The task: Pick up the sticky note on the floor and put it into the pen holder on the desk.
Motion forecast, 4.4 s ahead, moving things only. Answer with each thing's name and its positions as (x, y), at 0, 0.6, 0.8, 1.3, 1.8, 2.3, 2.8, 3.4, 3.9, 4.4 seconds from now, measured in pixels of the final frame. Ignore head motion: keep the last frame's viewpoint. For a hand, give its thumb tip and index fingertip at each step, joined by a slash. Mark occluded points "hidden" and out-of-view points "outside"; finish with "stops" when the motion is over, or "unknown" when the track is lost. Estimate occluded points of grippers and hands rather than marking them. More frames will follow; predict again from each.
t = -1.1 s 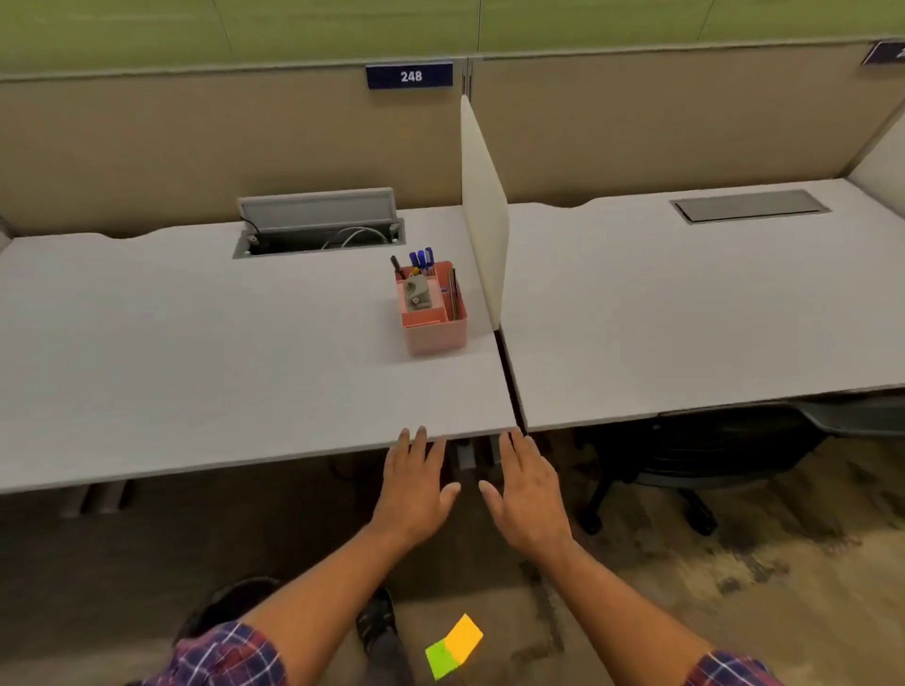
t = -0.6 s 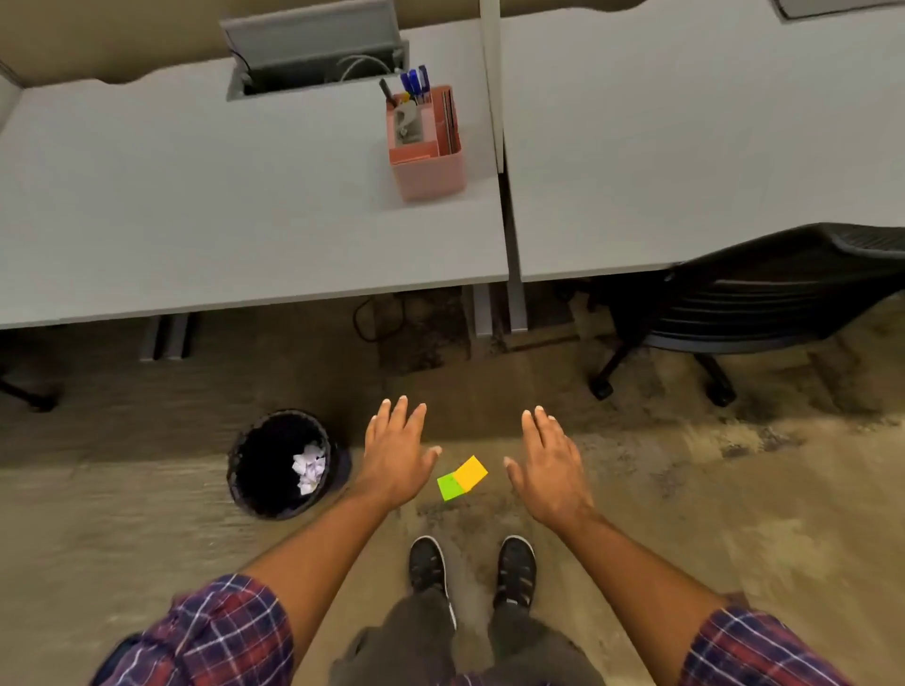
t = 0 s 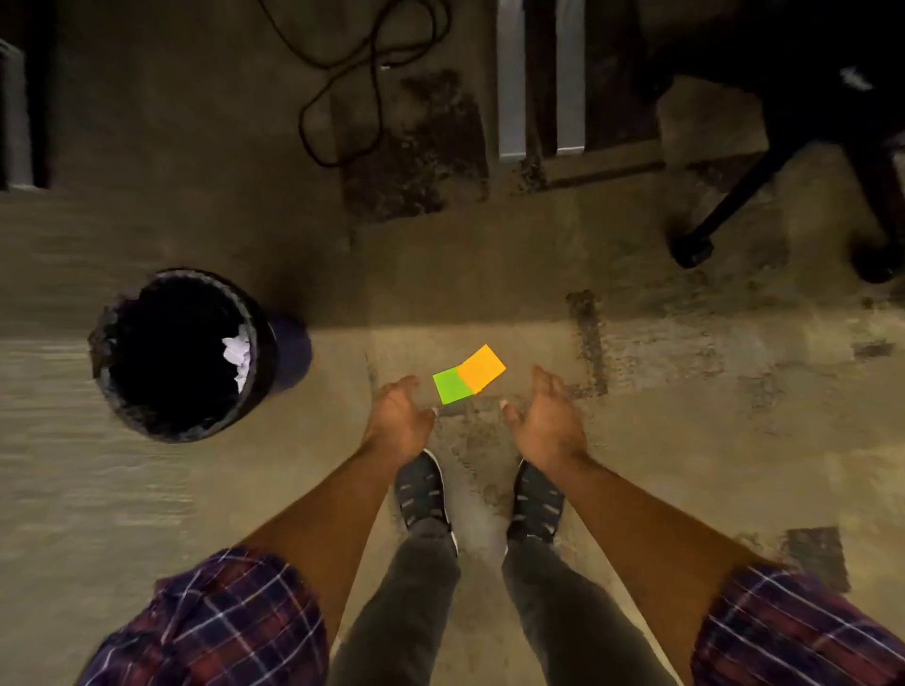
yellow and green sticky notes: (471, 373) (471, 373) (466, 373) (458, 379) (458, 382) (458, 365) (539, 463) hidden hidden hidden
left hand: (430, 413)/(415, 386) (453, 400)/(443, 371) (452, 400)/(440, 372) (455, 385)/(451, 372) (446, 387)/(448, 379) (443, 392)/(431, 331) (441, 404)/(422, 239) unknown
right hand: (506, 402)/(536, 369) (483, 385)/(502, 365) (480, 388)/(499, 368) (476, 396)/(487, 376) (481, 387)/(483, 389) (494, 369)/(486, 353) (592, 356)/(551, 277) unknown

